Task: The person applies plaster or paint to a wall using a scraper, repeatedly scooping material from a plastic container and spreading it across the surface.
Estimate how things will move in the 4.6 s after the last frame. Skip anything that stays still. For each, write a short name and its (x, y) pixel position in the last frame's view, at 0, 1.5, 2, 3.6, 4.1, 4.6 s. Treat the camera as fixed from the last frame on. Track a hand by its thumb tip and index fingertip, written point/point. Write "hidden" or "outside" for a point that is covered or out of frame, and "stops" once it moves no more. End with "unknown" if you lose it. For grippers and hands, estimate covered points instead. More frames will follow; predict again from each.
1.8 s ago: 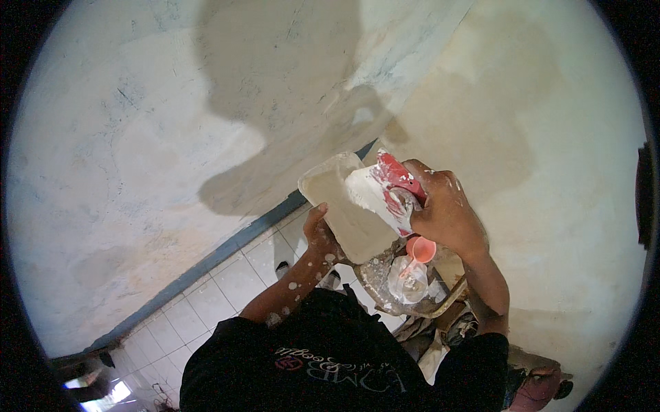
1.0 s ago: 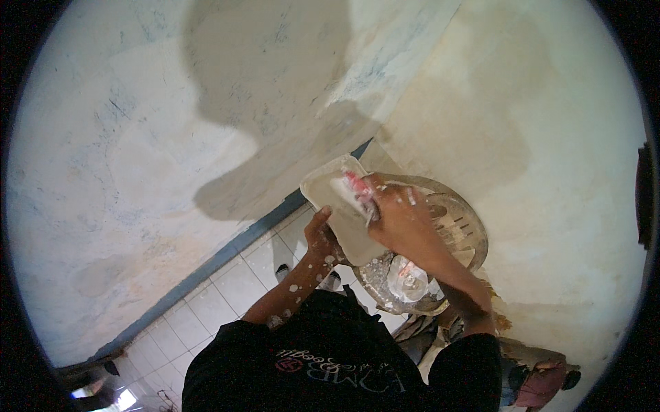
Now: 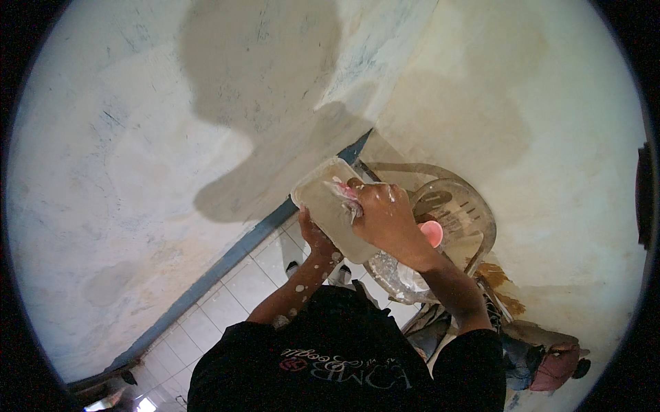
red plaster scraper: (345, 197) (347, 176) (346, 178) (344, 192) (349, 187) (344, 190)
right hand: (364, 215)/(357, 186) (367, 196)/(354, 163) (360, 199)/(351, 165) (353, 215)/(340, 184) (363, 211)/(353, 177) (360, 208)/(350, 181)

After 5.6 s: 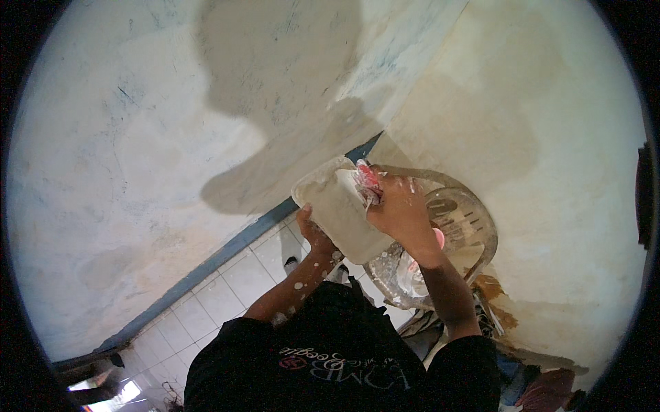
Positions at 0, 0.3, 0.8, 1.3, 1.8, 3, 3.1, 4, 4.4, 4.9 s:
rectangular plastic plaster container: (342, 210) (343, 211) (340, 210) (336, 205) (331, 215) (255, 242) (258, 239) hidden hidden hidden
red plaster scraper: (363, 185) (360, 185) (343, 196) (337, 202) (348, 209) (392, 82) (395, 76) (349, 94) (387, 79) (333, 108)
left hand: (306, 206)/(326, 183) (308, 207)/(327, 182) (304, 205)/(327, 186) (298, 203)/(323, 183) (296, 203)/(322, 190) (212, 244)/(236, 221) (217, 235)/(242, 211) unknown
right hand: (377, 201)/(376, 169) (377, 206)/(369, 172) (364, 217)/(355, 184) (350, 221)/(342, 189) (351, 209)/(341, 195) (386, 89)/(382, 91) (398, 77)/(398, 80) (349, 107)/(358, 94) (385, 87)/(384, 90) (342, 121)/(342, 110)

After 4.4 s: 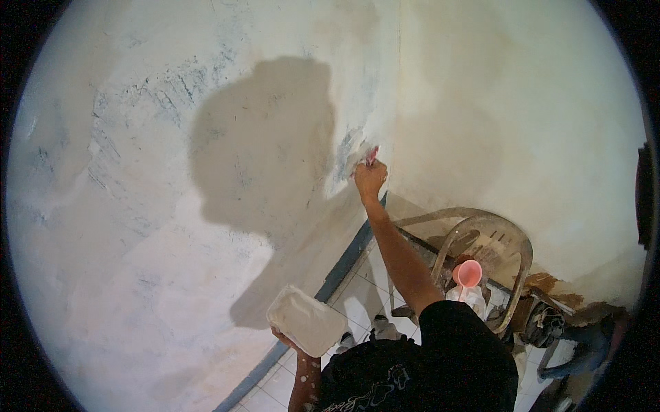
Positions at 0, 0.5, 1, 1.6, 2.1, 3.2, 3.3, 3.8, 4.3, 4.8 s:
rectangular plastic plaster container: hidden hidden hidden (305, 307) (307, 309) (315, 323) (316, 325) (305, 332) (291, 335) (286, 336)
red plaster scraper: (366, 158) (330, 205) (362, 143) (373, 175) (361, 154) (337, 219) (355, 216) (337, 212) (331, 225) (325, 212)
right hand: (368, 166)/(368, 169) (342, 213)/(338, 203) (365, 150)/(361, 147) (368, 182)/(369, 176) (362, 170)/(363, 156) (335, 224)/(338, 219) (354, 211)/(358, 208) (343, 215)/(343, 207) (338, 223)/(337, 213) (331, 219)/(330, 213)

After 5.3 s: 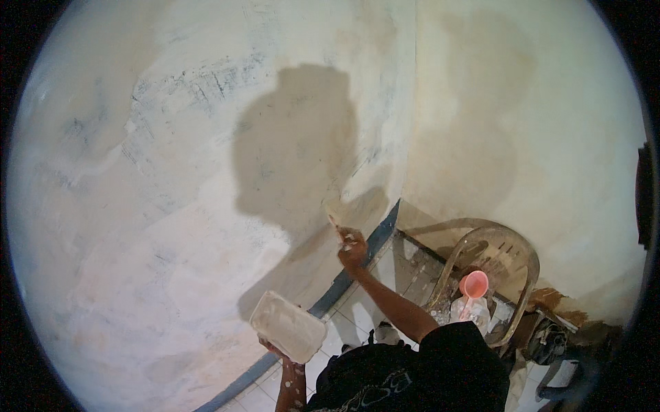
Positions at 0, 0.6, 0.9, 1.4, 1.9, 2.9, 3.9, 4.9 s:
red plaster scraper: (337, 226) (349, 219) (382, 178) (401, 156) (381, 203) (346, 201) (387, 175) (401, 185)
left hand: (258, 336)/(275, 309) (259, 342)/(276, 313) (259, 338)/(276, 309) (263, 336)/(281, 307) (258, 339)/(275, 310) (254, 350)/(269, 321) (261, 344)/(279, 315) (254, 346)/(271, 315)
right hand: (348, 231)/(349, 224) (362, 219)/(363, 213) (376, 188)/(378, 184) (400, 173)/(401, 166) (376, 206)/(382, 196) (352, 213)/(352, 201) (391, 183)/(393, 176) (399, 191)/(401, 186)

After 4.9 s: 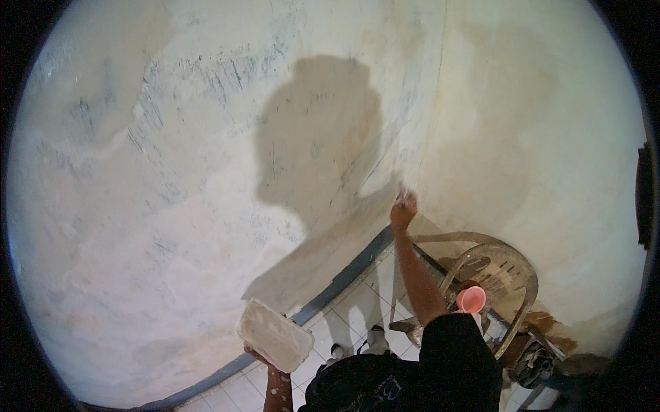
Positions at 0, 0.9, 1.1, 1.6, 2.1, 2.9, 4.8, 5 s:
red plaster scraper: (403, 194) (365, 191) (344, 251) (341, 217) (386, 183) (349, 226) (338, 241) (353, 247)
right hand: (401, 200)/(403, 195) (369, 199)/(378, 191) (343, 248)/(348, 239) (344, 224)/(346, 215) (381, 200)/(388, 193) (353, 226)/(356, 219) (339, 244)/(342, 233) (351, 246)/(357, 237)

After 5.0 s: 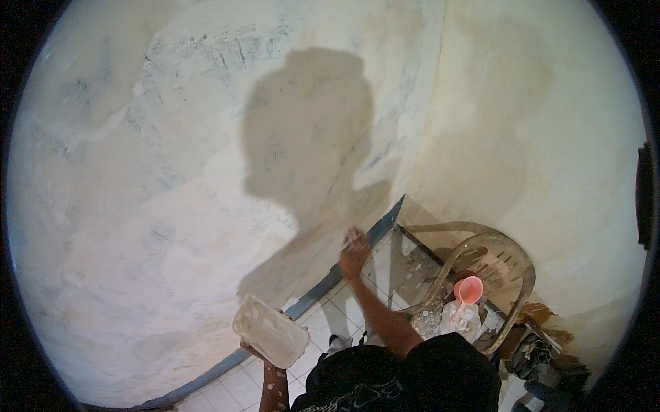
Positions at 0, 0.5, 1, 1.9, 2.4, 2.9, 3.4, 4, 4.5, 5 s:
rectangular plastic plaster container: (270, 332) (265, 337) (270, 333) (267, 333) (270, 331) (277, 332) (289, 324) (316, 300) (318, 303) (313, 305)
red plaster scraper: (352, 236) (317, 237) (336, 214) (359, 228) (340, 249) (331, 217) (327, 271) (319, 286) (323, 282) (322, 292)
left hand: (239, 340)/(262, 310) (237, 348)/(255, 316) (234, 342)/(257, 313) (236, 343)/(254, 313) (243, 337)/(260, 312) (248, 342)/(264, 311) (258, 331)/(274, 306) (283, 304)/(304, 286) (291, 309)/(311, 289) (293, 305)/(310, 287)
right hand: (349, 235)/(355, 225) (334, 229)/(334, 221) (332, 225)/(339, 217) (355, 225)/(358, 218) (341, 243)/(348, 233) (334, 221)/(337, 214) (345, 272)/(340, 265) (334, 294)/(329, 273) (338, 289)/(334, 278) (336, 299)/(335, 288)

